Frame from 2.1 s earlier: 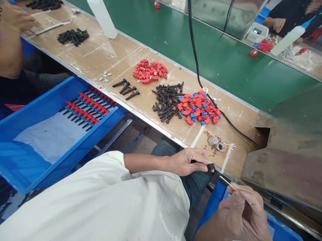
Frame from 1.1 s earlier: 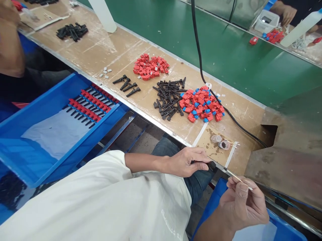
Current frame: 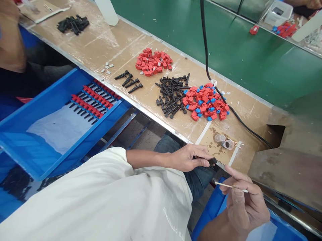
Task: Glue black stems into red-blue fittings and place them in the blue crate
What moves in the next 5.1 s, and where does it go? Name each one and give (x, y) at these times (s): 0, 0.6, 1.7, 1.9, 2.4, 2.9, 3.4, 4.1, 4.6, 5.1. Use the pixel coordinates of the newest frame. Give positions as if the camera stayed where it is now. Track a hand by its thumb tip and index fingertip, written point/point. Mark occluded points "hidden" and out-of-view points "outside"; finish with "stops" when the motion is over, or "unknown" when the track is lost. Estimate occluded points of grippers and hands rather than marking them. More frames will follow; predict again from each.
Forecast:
black plastic stem: (212, 161) (210, 157) (213, 152) (213, 153) (215, 154) (215, 154) (211, 153) (211, 156) (210, 154) (191, 141)
cotton swab: (230, 186) (249, 171) (238, 148) (238, 151) (239, 158) (230, 156) (221, 158) (227, 156) (234, 147) hidden
left hand: (213, 166)/(216, 166) (211, 159)/(213, 161) (216, 151)/(214, 154) (218, 152)/(214, 154) (220, 153)/(215, 154) (219, 154)/(213, 155) (215, 153)/(210, 154) (215, 157)/(211, 156) (213, 154)/(210, 155) (193, 138)/(195, 139)
right hand: (233, 185)/(229, 186) (252, 172)/(253, 172) (243, 154)/(240, 149) (248, 153)/(244, 151) (250, 161)/(246, 158) (234, 160)/(233, 156) (224, 164)/(220, 160) (234, 157)/(231, 156) (240, 149)/(237, 146) (220, 132)/(219, 127)

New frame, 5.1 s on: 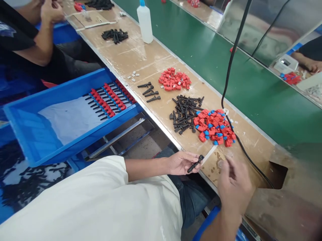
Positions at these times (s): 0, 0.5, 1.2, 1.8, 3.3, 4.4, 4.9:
black plastic stem: (196, 163) (183, 148) (192, 153) (201, 163) (199, 168) (203, 179) (201, 181)
red-blue fitting: hidden (201, 140) (216, 160) (213, 179) (216, 184) (209, 182) (206, 183)
left hand: (198, 161)/(200, 162) (183, 146)/(187, 147) (193, 152)/(195, 154) (204, 162)/(201, 163) (204, 167)/(200, 167) (206, 185)/(198, 178) (206, 189)/(196, 181)
right hand: (226, 162)/(225, 156) (196, 138)/(200, 145) (222, 162)/(217, 156) (213, 185)/(213, 171) (220, 187)/(215, 179) (210, 183)/(210, 179) (207, 184)/(207, 178)

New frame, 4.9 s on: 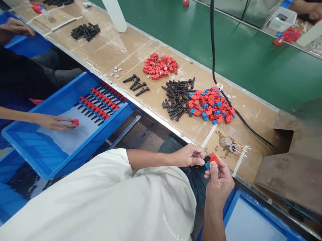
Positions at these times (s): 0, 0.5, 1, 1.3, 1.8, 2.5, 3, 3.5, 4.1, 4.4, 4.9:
black plastic stem: (206, 159) (206, 166) (206, 176) (204, 185) (205, 187) (217, 171) outside outside outside hidden hidden
red-blue fitting: (212, 161) (211, 172) (209, 182) (203, 193) (204, 193) (218, 186) outside outside outside hidden hidden
left hand: (211, 166)/(201, 161) (207, 169)/(202, 168) (203, 193)/(202, 179) (196, 200)/(201, 185) (199, 205)/(204, 190) (220, 169)/(228, 175) (241, 217)/(249, 217) (247, 236)/(242, 234) (230, 221)/(230, 209) (216, 126)/(218, 126) (218, 118)/(220, 116)
right hand: (212, 161)/(213, 157) (208, 181)/(218, 160) (206, 186)/(209, 177) (200, 194)/(205, 187) (199, 197)/(205, 189) (223, 182)/(209, 181) outside outside (255, 237)/(252, 233) unknown

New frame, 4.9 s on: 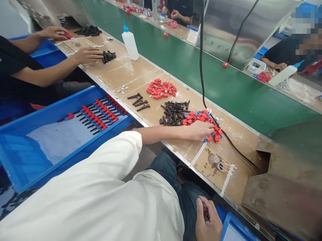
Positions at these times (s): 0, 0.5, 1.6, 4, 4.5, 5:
red-blue fitting: (209, 136) (213, 149) (200, 138) stops
left hand: (206, 136)/(208, 135) (213, 146)/(212, 142) (170, 116)/(170, 114) (161, 105)/(165, 97) (140, 82)/(141, 81) (163, 94)/(167, 92)
right hand: (198, 202)/(197, 201) (198, 209)/(196, 203) unknown

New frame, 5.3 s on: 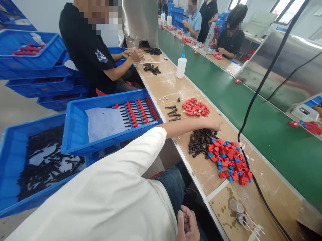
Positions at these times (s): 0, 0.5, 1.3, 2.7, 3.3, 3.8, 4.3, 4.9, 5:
black plastic stem: hidden hidden (220, 184) (227, 209) (231, 215) (233, 223) (232, 221) (227, 215) (229, 217)
left hand: (217, 129)/(218, 128) (220, 135)/(221, 133) (228, 179)/(221, 181) (231, 214)/(226, 211) (237, 218)/(231, 218) (237, 224)/(234, 226) (240, 229)/(230, 226) (235, 220)/(226, 218) (234, 223)/(228, 222)
right hand: (181, 211)/(181, 208) (181, 215)/(180, 209) outside outside/(260, 240) outside outside outside outside outside

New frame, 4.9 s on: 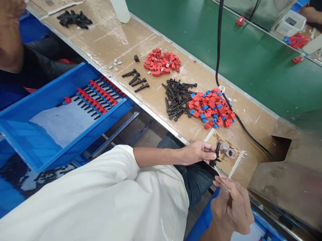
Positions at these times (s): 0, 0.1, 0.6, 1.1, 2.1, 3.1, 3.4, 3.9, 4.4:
cotton swab: (221, 177) (226, 180) (213, 173) (219, 178) (224, 176) hidden hidden hidden hidden
red-blue fitting: (209, 125) (209, 125) (209, 125) (209, 125) (209, 125) (209, 122) (207, 124) (201, 149) (204, 155)
black plastic stem: (215, 155) (216, 157) (214, 157) (214, 154) (211, 155) (190, 133) (187, 130) (192, 137) (196, 141)
left hand: (221, 158)/(216, 158) (220, 160)/(217, 160) (219, 161)/(213, 160) (216, 160)/(215, 159) (213, 158)/(213, 158) (190, 133)/(193, 133) (188, 130)/(190, 131) (193, 138)/(195, 138) (197, 141)/(197, 142)
right hand: (222, 182)/(222, 180) (229, 182)/(228, 179) (212, 175)/(209, 175) (220, 180)/(221, 179) (231, 178)/(228, 176) (211, 119)/(216, 117) (201, 122)/(205, 122) (203, 139)/(204, 139) (207, 157)/(210, 147)

